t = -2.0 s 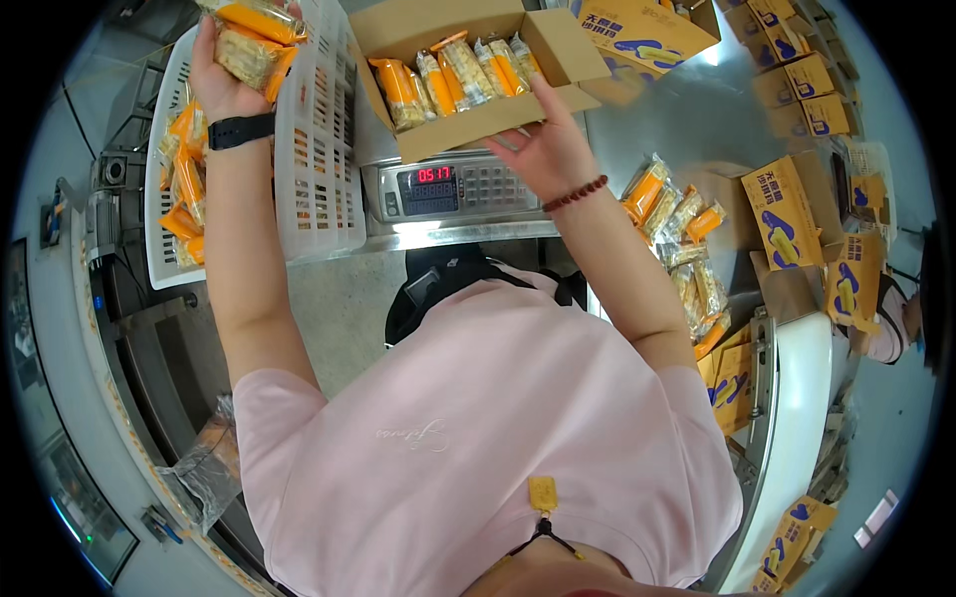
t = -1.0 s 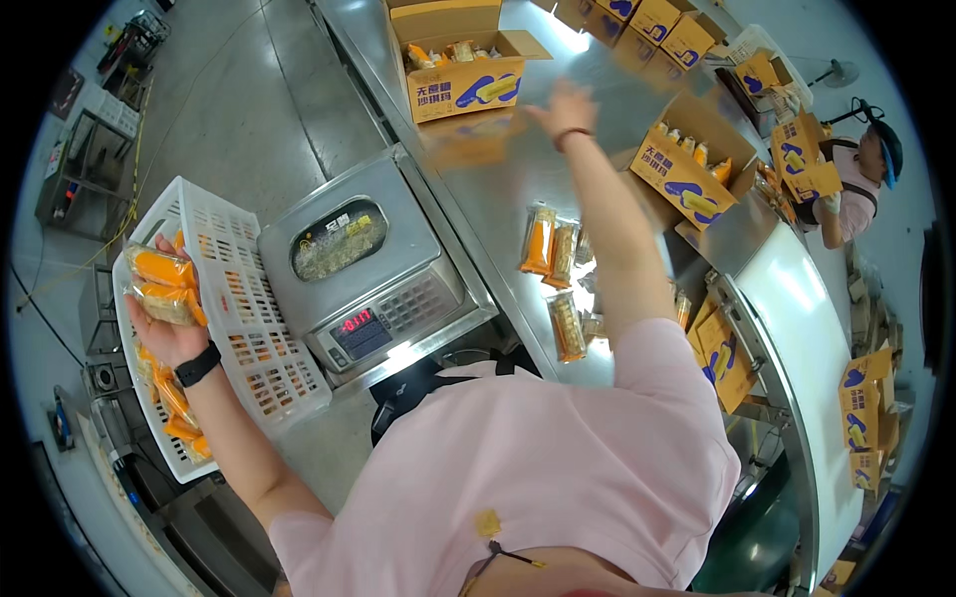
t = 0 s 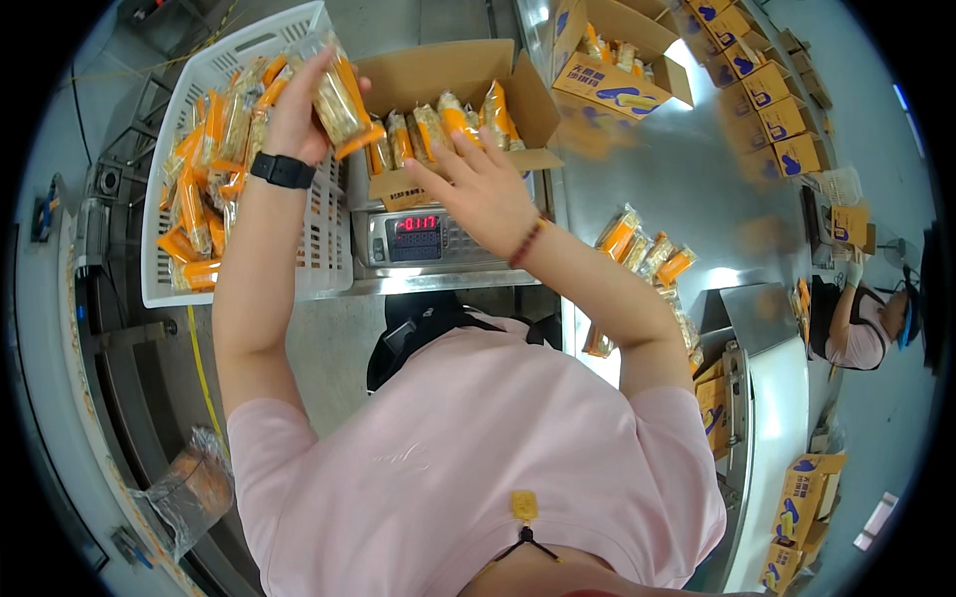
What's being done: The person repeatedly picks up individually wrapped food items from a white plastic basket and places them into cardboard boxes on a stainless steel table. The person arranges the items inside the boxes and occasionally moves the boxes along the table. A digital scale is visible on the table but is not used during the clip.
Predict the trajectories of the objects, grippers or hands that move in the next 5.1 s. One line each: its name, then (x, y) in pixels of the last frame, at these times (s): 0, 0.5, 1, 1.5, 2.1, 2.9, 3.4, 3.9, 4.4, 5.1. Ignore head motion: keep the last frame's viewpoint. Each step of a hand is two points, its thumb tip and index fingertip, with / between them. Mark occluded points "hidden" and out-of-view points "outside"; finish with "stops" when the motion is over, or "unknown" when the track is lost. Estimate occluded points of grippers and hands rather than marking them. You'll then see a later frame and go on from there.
bunch of orange wrapped snacks: (341, 101) (300, 95) (300, 94) (297, 100) (355, 107) (377, 121) (330, 78) (291, 80) (294, 84) (363, 104)
open yellow cardboard snack box: (448, 127) (441, 131) (511, 105) (617, 70) (622, 77) stops
orange wrapped snack bar: (618, 233) (618, 233) (618, 233) (618, 233) (632, 218) (626, 283) stops
orange wrapped snack bar: (599, 339) (599, 339) (599, 339) (599, 339) (599, 339) (599, 339) (599, 339) (599, 339) (599, 339) (553, 273)
left hand: (322, 48)/(346, 59) (253, 47)/(295, 45) (273, 50)/(311, 54) (271, 55)/(306, 51) (330, 69)/(380, 65) (307, 100)/(395, 73) (267, 64)/(356, 22) (245, 65)/(315, 28) (250, 65)/(325, 34) (300, 70)/(385, 51)
right hand: (452, 190)/(433, 171) (554, 182)/(571, 171) (575, 154)/(559, 143) (612, 98)/(609, 97) (615, 225)/(645, 207) (505, 246)/(517, 206) (534, 288)/(557, 255) (542, 288)/(556, 256) (560, 297)/(577, 270) (554, 286)/(568, 250)

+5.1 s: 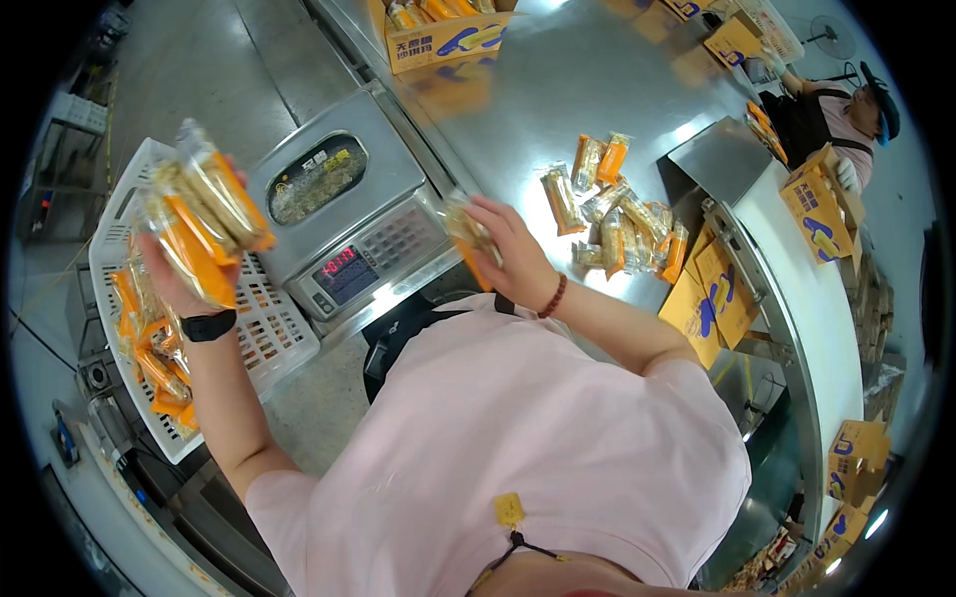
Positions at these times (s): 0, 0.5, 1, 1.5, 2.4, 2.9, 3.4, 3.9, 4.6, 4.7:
bunch of orange wrapped snacks: (203, 216) (216, 253) (166, 221) (160, 228) (165, 227) (166, 227) (166, 225) (167, 223) (151, 234) (150, 226)
orange wrapped snack bar: (469, 239) (248, 229) (188, 214) (179, 218) (186, 215) (187, 214) (188, 215) (190, 213) (181, 218) (182, 208)
left hand: (135, 238)/(196, 156) (159, 297)/(201, 153) (110, 242)/(151, 171) (108, 249)/(140, 187) (113, 240)/(144, 184) (113, 241)/(145, 183) (113, 240)/(146, 184) (114, 237)/(147, 182) (107, 244)/(125, 215) (105, 235)/(128, 205)
right hand: (484, 246)/(473, 207) (310, 228)/(289, 172) (421, 187)/(416, 151) unknown

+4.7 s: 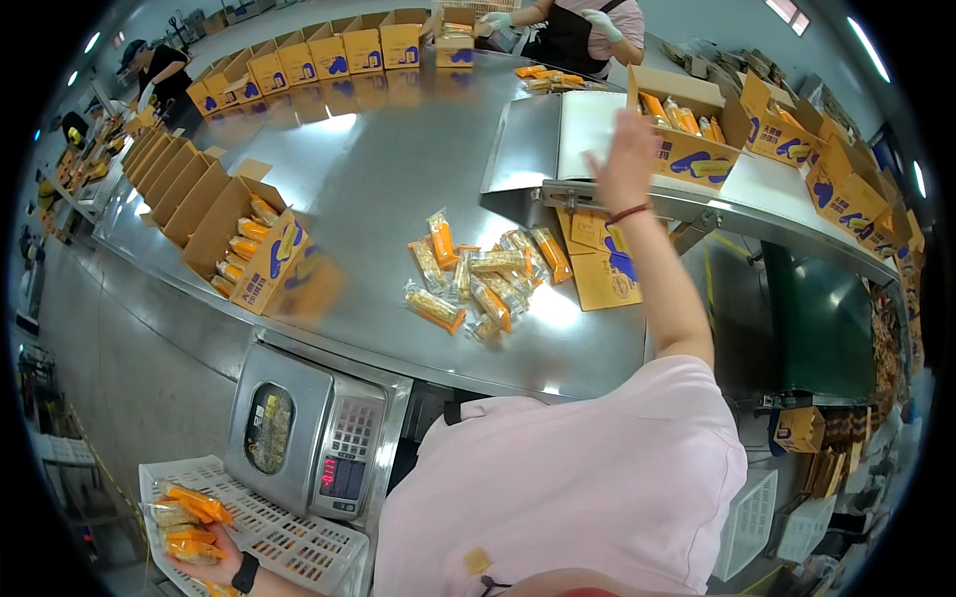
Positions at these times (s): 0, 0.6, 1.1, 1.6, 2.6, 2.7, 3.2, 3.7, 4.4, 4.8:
bunch of orange wrapped snacks: (188, 522) (191, 509) (200, 509) (195, 523) (195, 509) (197, 508) (210, 489) (192, 518) stops
open yellow cardboard snack box: (684, 131) (386, 277) (254, 430) (254, 430) (272, 259) (269, 257) (251, 255) stops
orange wrapped snack bar: (199, 503) (209, 487) (217, 488) (207, 495) (212, 482) (212, 480) (224, 453) hidden hidden hidden
left hand: (162, 541)/(163, 515) (169, 542)/(168, 506) (168, 530)/(170, 501) (165, 549)/(160, 518) (167, 537)/(166, 494) (167, 536)/(166, 493) (177, 518)/(179, 471) (166, 543)/(160, 490) (171, 557)/(157, 499) (171, 548)/(163, 499)
right hand: (589, 148)/(620, 107) (431, 211)/(410, 202) (301, 441)/(268, 442) (304, 363)/(311, 353) (269, 292)/(266, 288) (263, 292)/(258, 287) (220, 442)/(194, 419) (351, 347)/(334, 333) (381, 365)/(358, 352) (382, 365)/(358, 352)

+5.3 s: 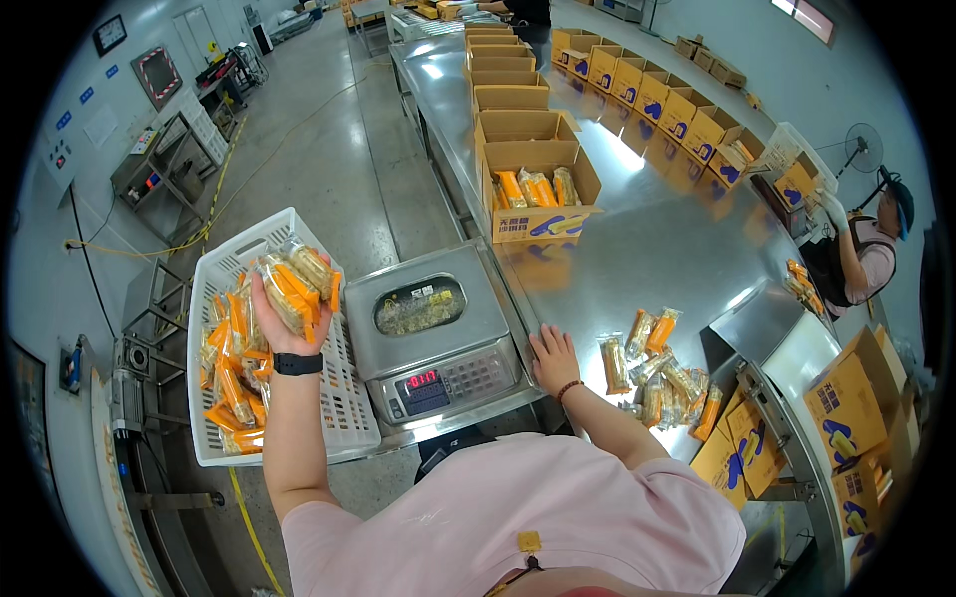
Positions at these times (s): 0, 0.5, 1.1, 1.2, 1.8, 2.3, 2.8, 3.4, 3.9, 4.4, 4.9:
bunch of orange wrapped snacks: (298, 285) (301, 285) (302, 285) (301, 288) (307, 285) (307, 278) (299, 280) (294, 284) (306, 290) (303, 297) (317, 276)
open yellow cardboard snack box: (856, 396) (856, 396) (856, 396) (856, 396) (761, 297) (467, 252) (419, 293) (413, 294) (543, 249) (517, 196) (517, 196)
open yellow cardboard snack box: (871, 485) (871, 485) (871, 485) (871, 485) (871, 485) (871, 485) (871, 485) (871, 485) (871, 485) (871, 485) (597, 246)
right hand: (537, 357)/(533, 333) (536, 358)/(533, 333) (693, 294)/(712, 265) (755, 292)/(778, 267) (804, 318)/(805, 316) (573, 250)/(571, 243) (516, 314)/(533, 288) (445, 278)/(436, 294) (568, 264)/(555, 257) (626, 219)/(641, 205) (656, 222)/(648, 212)

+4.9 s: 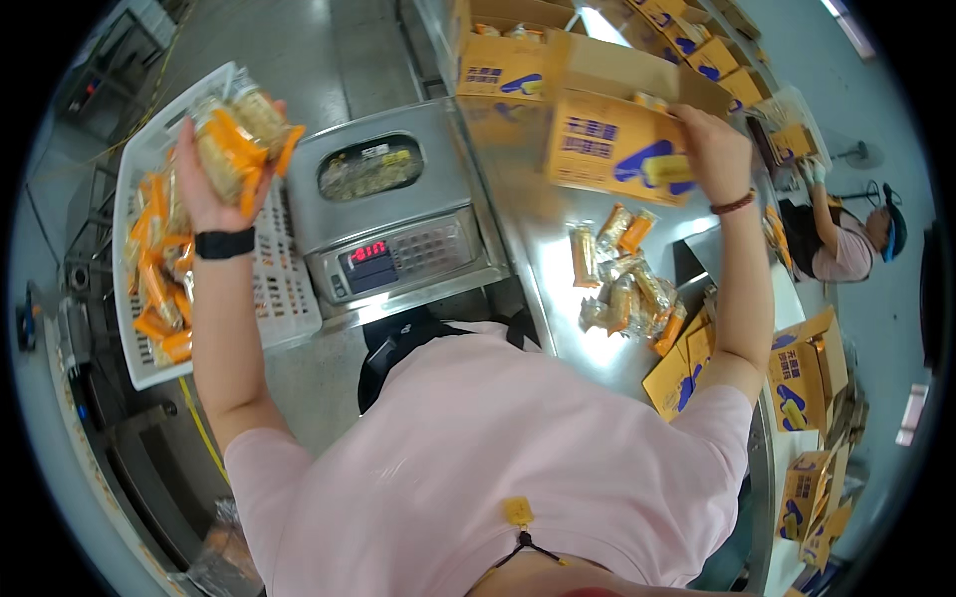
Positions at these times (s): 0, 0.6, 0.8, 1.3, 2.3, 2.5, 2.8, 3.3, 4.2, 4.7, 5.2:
bunch of orange wrapped snacks: (242, 137) (205, 151) (206, 155) (209, 160) (220, 145) (224, 154) (235, 145) (203, 153) (206, 155) (157, 206) (149, 199)
open yellow cardboard snack box: (627, 127) (360, 165) (360, 165) (421, 130) (537, 46) stops
open yellow cardboard snack box: (807, 373) (807, 373) (807, 373) (807, 373) (742, 209) (701, 190) (443, 129) (371, 164) stops
orange wrapped snack bar: hidden hidden hidden hidden hidden hidden hidden (378, 157) (384, 155) (218, 166) (202, 162)
left hand: (192, 115)/(246, 91) (150, 136)/(208, 99) (152, 132)/(210, 99) (163, 137)/(216, 109) (180, 123)/(232, 101) (182, 127)/(238, 105) (184, 121)/(240, 98) (147, 138)/(203, 101) (141, 135)/(206, 84) (85, 235)/(141, 133) (75, 204)/(124, 107)
right hand: (679, 125)/(672, 111) (485, 202)/(497, 150) (506, 185)/(534, 161) (498, 144)/(478, 139) (743, 212)/(742, 210) (741, 190)/(736, 177) (548, 127)/(520, 105) (486, 213)/(487, 168) (394, 148)/(401, 102) (261, 121)/(249, 89) (362, 162)/(367, 113)

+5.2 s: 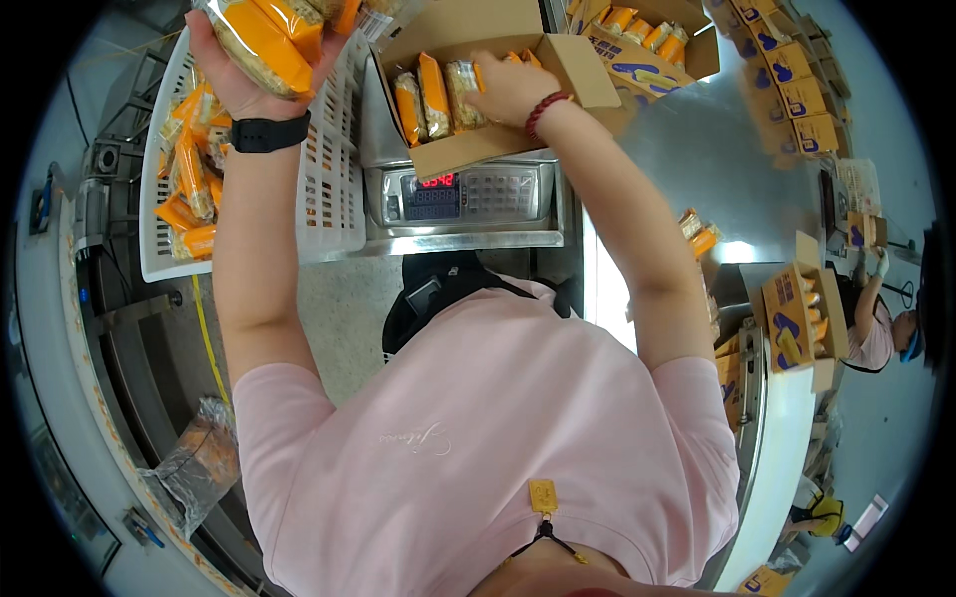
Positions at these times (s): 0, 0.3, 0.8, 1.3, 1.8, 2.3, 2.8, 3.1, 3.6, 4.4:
bunch of orange wrapped snacks: (279, 36) (282, 45) (288, 42) (295, 39) (286, 21) (305, 16) (306, 19) (310, 10) (330, 16) (258, 16)
open yellow cardboard snack box: (478, 90) (478, 90) (478, 90) (478, 90) (478, 90) (653, 135) (644, 34) (650, 28) stops
open yellow cardboard snack box: (802, 313) (802, 313) (802, 313) (802, 313) (802, 313) (802, 313) (802, 313) (794, 216) (769, 141) (478, 78)
orange wrapped snack bar: (373, 15) (372, 23) (382, 21) (393, 20) outside outside outside outside outside outside
orange wrapped snack bar: (465, 93) (505, 27) (519, 34) (505, 38) (488, 85) (488, 85) hidden hidden hidden hidden
right hand: (470, 85)/(481, 45) (502, 52)/(512, 12) (530, 30)/outside (513, 56)/(522, 22) (486, 133)/(458, 142) (671, 189)/(679, 174) (655, 49)/(648, 44) (765, 192)/(778, 194) (772, 137)/(771, 113) (612, 167)/(638, 142)

